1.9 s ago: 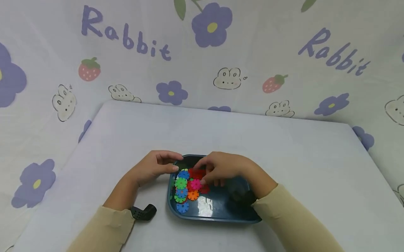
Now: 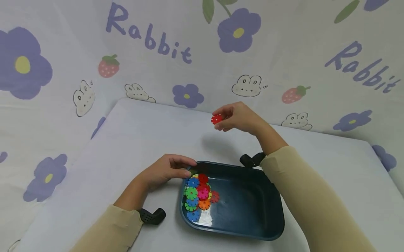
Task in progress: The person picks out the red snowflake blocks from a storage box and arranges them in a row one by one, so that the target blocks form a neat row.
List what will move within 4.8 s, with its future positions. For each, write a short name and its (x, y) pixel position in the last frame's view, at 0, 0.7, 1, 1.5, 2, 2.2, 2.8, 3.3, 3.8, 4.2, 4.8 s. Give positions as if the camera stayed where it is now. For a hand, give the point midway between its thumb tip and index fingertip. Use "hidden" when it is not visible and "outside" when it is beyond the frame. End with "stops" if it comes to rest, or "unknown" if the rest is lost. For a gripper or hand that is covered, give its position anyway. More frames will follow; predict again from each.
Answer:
red snowflake block: (217, 119) (215, 135) stops
red snowflake block: (203, 179) (203, 179) (203, 179) (203, 179) (203, 179) (203, 179) (203, 184) (205, 183) (204, 177) (203, 179) (225, 122)
right hand: (216, 123) (215, 136) (215, 136) (214, 129) (204, 174) (206, 179) (206, 179) (208, 179) (206, 173) (206, 174) (225, 124)

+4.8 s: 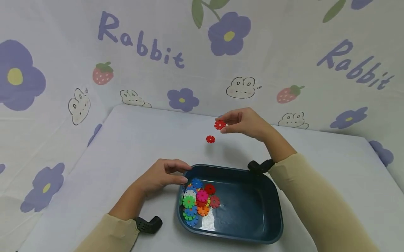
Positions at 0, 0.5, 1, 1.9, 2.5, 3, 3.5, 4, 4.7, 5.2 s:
red snowflake block: (220, 125) (222, 135) (220, 139) stops
red snowflake block: (210, 190) (210, 190) (210, 190) (210, 190) (210, 190) (209, 192) (210, 194) (204, 189) (205, 168) (230, 122)
right hand: (221, 127) (221, 134) (220, 138) (224, 122) (209, 189) (211, 191) (212, 194) (204, 189) (207, 168) (227, 126)

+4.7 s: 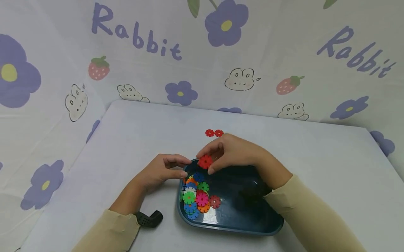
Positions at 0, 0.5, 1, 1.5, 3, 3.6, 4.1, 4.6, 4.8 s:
red snowflake block: (205, 162) (229, 115) (233, 130) (229, 133) hidden (228, 135) stops
right hand: (206, 161) (226, 119) (231, 130) (226, 133) (211, 161) (203, 192) (203, 184) (202, 188) (201, 188)

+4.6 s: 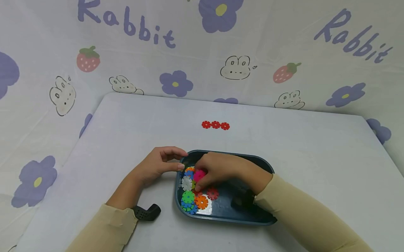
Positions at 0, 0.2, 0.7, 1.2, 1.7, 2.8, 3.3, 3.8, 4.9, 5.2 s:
red snowflake block: hidden hidden hidden (203, 177) (196, 174) (196, 173) (198, 158) (239, 107) (234, 127) (234, 128)
right hand: (200, 180) (200, 180) (200, 180) (199, 180) (196, 174) (195, 174) (199, 156) (234, 112) (232, 127) (232, 128)

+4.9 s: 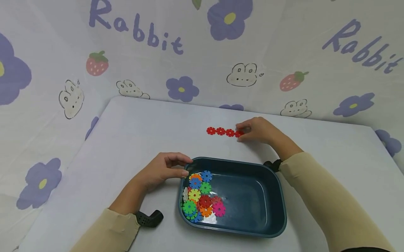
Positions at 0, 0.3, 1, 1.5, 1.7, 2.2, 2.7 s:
right hand: (237, 133) (237, 134) (244, 120) (213, 164) (207, 187) (206, 197) (209, 195)

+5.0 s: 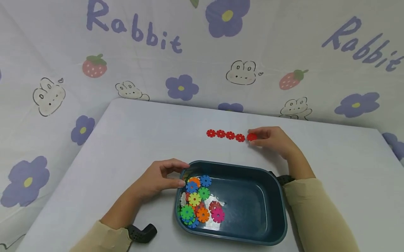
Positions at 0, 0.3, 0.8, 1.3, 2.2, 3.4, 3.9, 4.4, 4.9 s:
red snowflake block: (215, 206) (215, 206) (215, 206) (215, 206) (215, 206) (218, 201) (217, 189) (238, 163) (253, 136)
right hand: (248, 136) (247, 136) (247, 136) (248, 136) (217, 195) (221, 197) (217, 188) (234, 162) (250, 137)

